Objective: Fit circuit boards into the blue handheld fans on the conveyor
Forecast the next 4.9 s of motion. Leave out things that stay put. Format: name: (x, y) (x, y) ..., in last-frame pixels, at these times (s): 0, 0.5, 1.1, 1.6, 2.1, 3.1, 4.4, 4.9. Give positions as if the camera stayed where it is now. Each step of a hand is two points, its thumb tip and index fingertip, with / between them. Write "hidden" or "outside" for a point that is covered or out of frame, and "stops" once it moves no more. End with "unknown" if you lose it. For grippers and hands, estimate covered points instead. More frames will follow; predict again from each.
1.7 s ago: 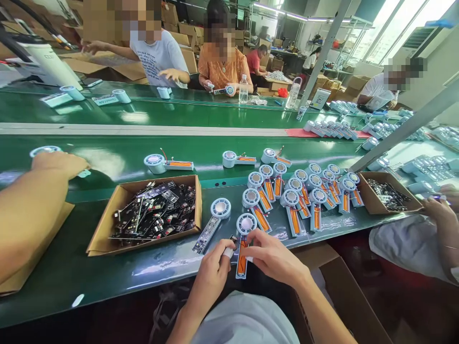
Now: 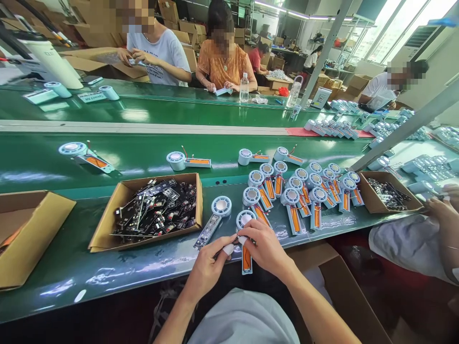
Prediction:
narrow black circuit board: (231, 245) (229, 243) (228, 245) (227, 248) (224, 247) (262, 235) (249, 250) (251, 247)
left hand: (231, 246)/(239, 241) (229, 247)/(237, 232) (227, 248)/(232, 239) (229, 251)/(236, 241) (229, 245)/(237, 240) (243, 240)/(244, 231) (240, 239)/(244, 230) (240, 235)/(243, 229)
right hand: (244, 237)/(233, 239) (248, 240)/(241, 241) (243, 240)/(235, 242) (241, 241)/(234, 244) (237, 237)/(232, 241) (258, 237)/(257, 224) (251, 258)/(245, 252) (253, 258)/(251, 236)

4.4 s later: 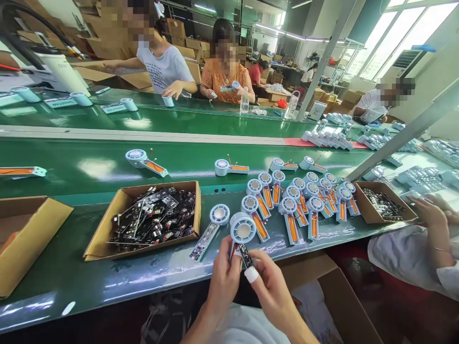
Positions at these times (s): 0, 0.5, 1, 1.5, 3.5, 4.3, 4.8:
blue handheld fan: (241, 239) (241, 238) (241, 231) (245, 233) (257, 156) stops
blue handheld fan: (144, 161) (144, 161) (144, 161) (144, 161) (178, 156) (218, 221) (221, 228)
blue handheld fan: (229, 168) (229, 168) (229, 168) (229, 168) (252, 155) (239, 215) (242, 218)
narrow black circuit board: (246, 259) (247, 256) (245, 255) (249, 244) (259, 161) stops
left hand: (237, 248)/(241, 240) (236, 244)/(240, 238) (239, 242)/(235, 229) (226, 250)/(231, 245) (204, 163)/(200, 159) (222, 239)/(228, 226) (172, 206)/(178, 198)
right hand: (247, 268)/(242, 262) (250, 268)/(248, 246) (248, 264)/(242, 235) (255, 265)/(246, 236) (254, 170)/(255, 169) (251, 232)/(242, 211) (257, 246)/(247, 233)

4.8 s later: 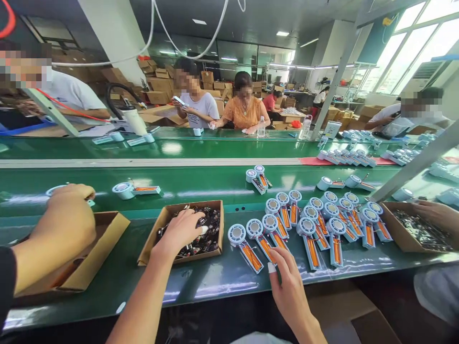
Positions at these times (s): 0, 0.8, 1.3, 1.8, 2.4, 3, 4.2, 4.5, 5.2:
blue handheld fan: (242, 245) (239, 245) (239, 248) (241, 252) (250, 258) stops
narrow black circuit board: hidden hidden (203, 213) (220, 270) (230, 269) (239, 267) (241, 271) (234, 273) (238, 266)
left hand: (201, 222)/(206, 216) (205, 219)/(209, 215) (205, 213)/(209, 204) (224, 269)/(227, 263) (242, 264)/(243, 267) (242, 270)/(245, 280) (240, 272)/(245, 281) (234, 275)/(236, 262) (240, 269)/(244, 274)
right hand: (276, 267)/(266, 252) (245, 253)/(240, 253) (244, 251)/(240, 252) (250, 261)/(239, 258) (249, 267)/(241, 268) (249, 267)/(244, 272) (251, 269)/(244, 265) (266, 265)/(256, 266) (248, 269)/(240, 267)

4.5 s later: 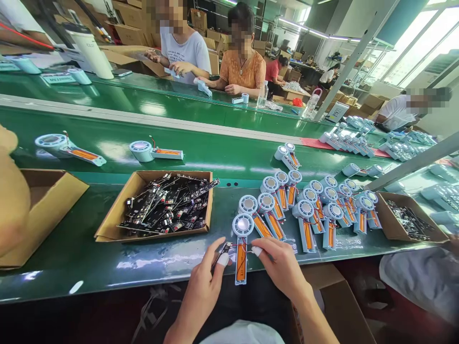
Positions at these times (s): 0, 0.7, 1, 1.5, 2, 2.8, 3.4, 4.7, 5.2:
blue handheld fan: (242, 243) (243, 240) (242, 239) (242, 237) (244, 240) (244, 241) (243, 241) (246, 243) (235, 252)
narrow black circuit board: (222, 252) (228, 247) (228, 246) (221, 261) (225, 256) (227, 252) (226, 256) (266, 273) (261, 276)
left hand: (223, 256)/(225, 241) (231, 251)/(235, 254) (230, 251)/(233, 256) (225, 260)/(229, 245) (227, 256)/(234, 248) (217, 268)/(237, 255) (223, 259)/(232, 247) (243, 252)/(237, 239) (237, 255)/(241, 241)
right hand: (260, 247)/(249, 247) (240, 250)/(230, 248) (242, 248)/(230, 251) (238, 246)/(230, 253) (240, 247)/(231, 250) (237, 243)/(232, 240) (241, 249)/(231, 249) (256, 253)/(251, 252) (251, 267)/(251, 256)

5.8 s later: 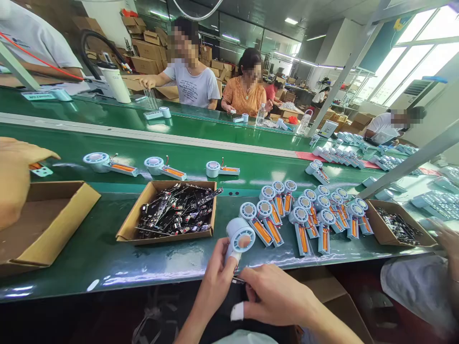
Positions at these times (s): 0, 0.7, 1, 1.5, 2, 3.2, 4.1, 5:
blue handheld fan: (239, 245) (238, 248) (237, 245) (233, 237) (231, 228) (227, 221) stops
blue handheld fan: (255, 221) (255, 221) (255, 221) (255, 221) (255, 221) (260, 236) (260, 250) (258, 247)
narrow black circuit board: (240, 280) (249, 271) (250, 264) (237, 262) (234, 238) (226, 234) stops
narrow black circuit board: hidden hidden hidden hidden hidden (261, 266) (232, 257) (240, 254)
left hand: (238, 251)/(237, 246) (239, 253)/(241, 246) (234, 252)/(239, 244) (235, 244)/(233, 238) (207, 203)/(213, 199) (271, 267)/(264, 275) (234, 277)/(233, 258) (254, 252)/(247, 265)
right hand: (237, 296)/(245, 294) (246, 258)/(245, 275) (246, 267)/(243, 249) (241, 274)/(233, 240) (238, 254)/(236, 229) (265, 245)/(253, 242) (261, 256)/(254, 253) (259, 259)/(250, 249)

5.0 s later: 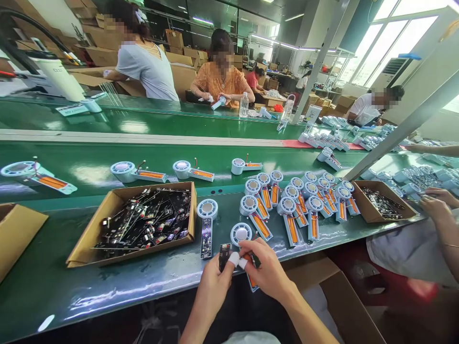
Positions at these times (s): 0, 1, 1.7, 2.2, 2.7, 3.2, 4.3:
narrow black circuit board: (224, 256) (233, 261) (233, 262) (234, 260) (233, 257) (232, 257) (219, 265)
left hand: (240, 252)/(235, 265) (225, 270)/(234, 272) (226, 268)/(232, 277) (226, 265)/(229, 280) (225, 262)/(229, 275) (224, 263)/(230, 273) (231, 262)/(231, 261)
right hand: (246, 257)/(235, 249) (243, 256)/(240, 265) (244, 255)/(234, 260) (242, 255)/(233, 259) (238, 255)/(232, 256) (239, 257)/(233, 256) (238, 258)/(226, 261)

